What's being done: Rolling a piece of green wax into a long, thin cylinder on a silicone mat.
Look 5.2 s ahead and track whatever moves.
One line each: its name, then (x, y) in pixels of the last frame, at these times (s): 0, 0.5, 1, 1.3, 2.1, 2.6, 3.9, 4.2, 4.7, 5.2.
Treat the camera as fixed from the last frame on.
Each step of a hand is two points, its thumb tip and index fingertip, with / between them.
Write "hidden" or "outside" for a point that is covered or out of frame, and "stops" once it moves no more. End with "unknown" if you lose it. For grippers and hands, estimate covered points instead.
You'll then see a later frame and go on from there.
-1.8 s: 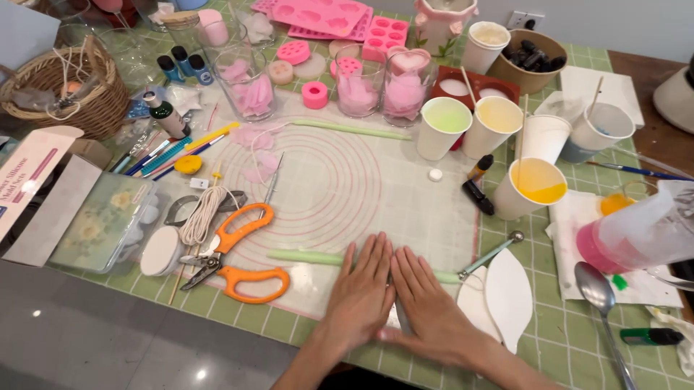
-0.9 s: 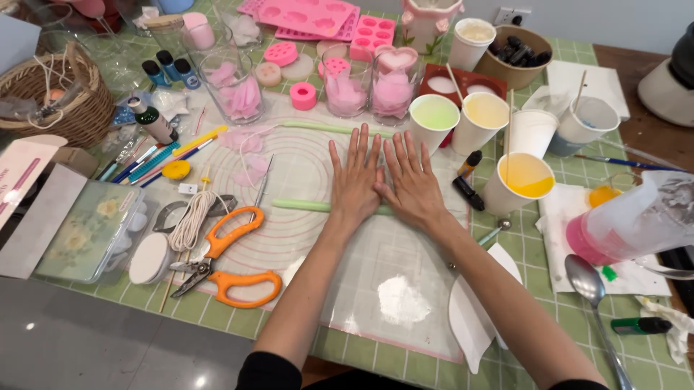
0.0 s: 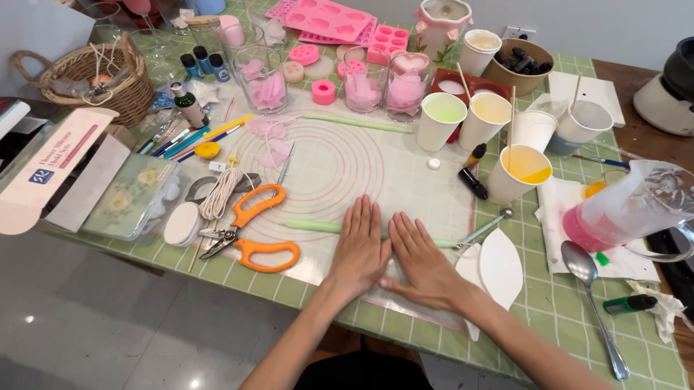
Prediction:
light green wax cylinder with wick: (369, 233) (369, 205) (371, 205) (368, 220) (373, 202) (371, 222) (372, 210) (373, 229) (373, 209) (375, 196)
left hand: (388, 242)/(372, 206) (388, 182)/(387, 152) (388, 177)/(381, 146) (385, 210)/(376, 178) (386, 166)/(370, 141) (383, 207)/(372, 176) (382, 190)/(375, 157) (380, 228)/(371, 198) (383, 191)/(380, 159) (382, 159)/(376, 125)
right hand: (378, 282)/(393, 222) (385, 192)/(397, 158) (386, 196)/(394, 165) (375, 249)/(390, 198) (376, 185)/(393, 149) (369, 257)/(389, 201) (366, 229)/(390, 175) (368, 284)/(390, 217) (366, 229)/(390, 178) (370, 182)/(388, 142)

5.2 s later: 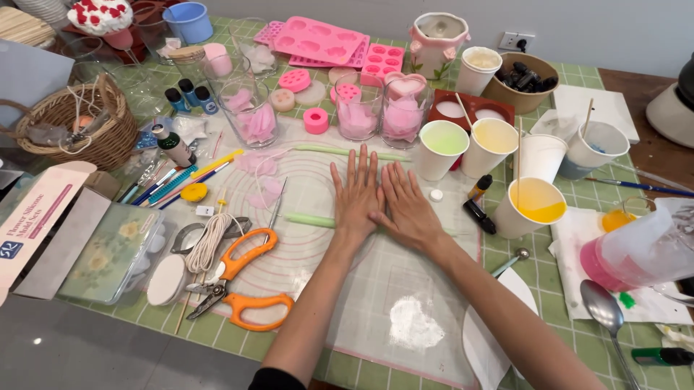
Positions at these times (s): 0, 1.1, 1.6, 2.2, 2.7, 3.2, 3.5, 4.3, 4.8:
light green wax cylinder with wick: (375, 227) (374, 265) (369, 243) (371, 273) (372, 237) (372, 259) (371, 281) (373, 242) (372, 252)
left hand: (381, 186)/(372, 150) (352, 232)/(332, 202) (354, 185)/(335, 156) (346, 250)/(330, 218) (354, 190)/(337, 160) (349, 221)/(332, 189) (349, 265)/(341, 229) (358, 196)/(339, 163) (356, 210)/(334, 178)
right hand: (369, 213)/(386, 168) (361, 245)/(376, 206) (352, 201)/(372, 164) (357, 272)/(366, 229) (363, 195)/(383, 157) (364, 239)/(370, 203) (360, 289)/(367, 245) (361, 213)/(374, 174) (475, 264)/(474, 244)

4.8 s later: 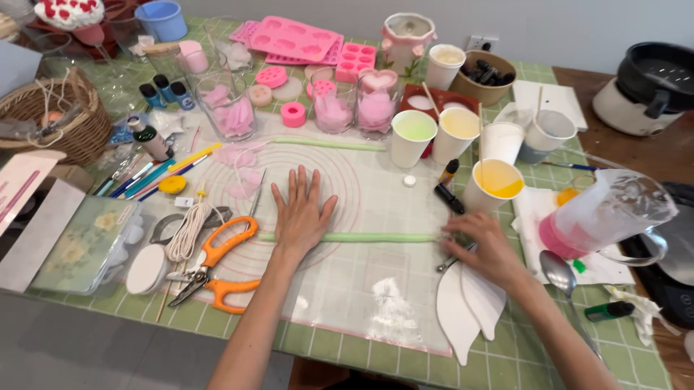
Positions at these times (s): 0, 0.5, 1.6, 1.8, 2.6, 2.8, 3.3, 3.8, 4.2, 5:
left hand: (335, 198)/(314, 168) (333, 200)/(318, 178) (430, 242)/(427, 235) (433, 248)/(433, 240) (430, 246)/(430, 240) (430, 246)/(431, 241) (436, 242)/(432, 242) (398, 251)/(399, 227) (389, 251)/(391, 226) (336, 231)/(334, 212)
right hand: (445, 244)/(444, 226) (462, 244)/(466, 242) (438, 237)/(441, 249) (439, 242)/(442, 250) (448, 243)/(444, 244) (448, 243)/(443, 244) (447, 243)/(443, 243) (434, 249)/(428, 232) (417, 249)/(414, 226) (405, 243)/(402, 212)

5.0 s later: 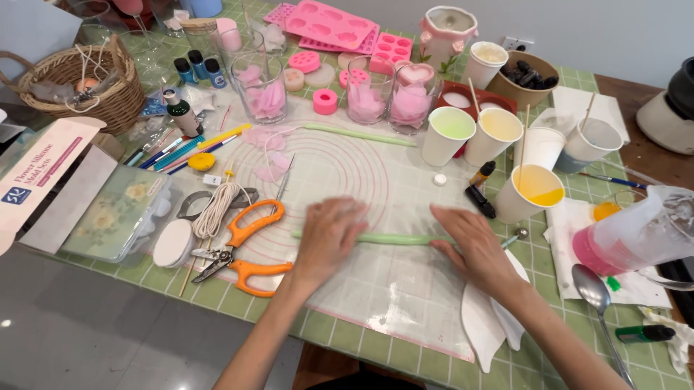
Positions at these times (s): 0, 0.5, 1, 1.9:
light green wax cylinder with wick: (374, 238) (377, 217) (384, 245) (378, 234)
left hand: (364, 227)/(364, 208) (360, 177)/(342, 145) (356, 221)/(348, 186) (352, 198)/(340, 172)
right hand: (433, 246)/(433, 214) (379, 185)/(396, 148) (382, 227)/(392, 188) (378, 218)/(386, 181)

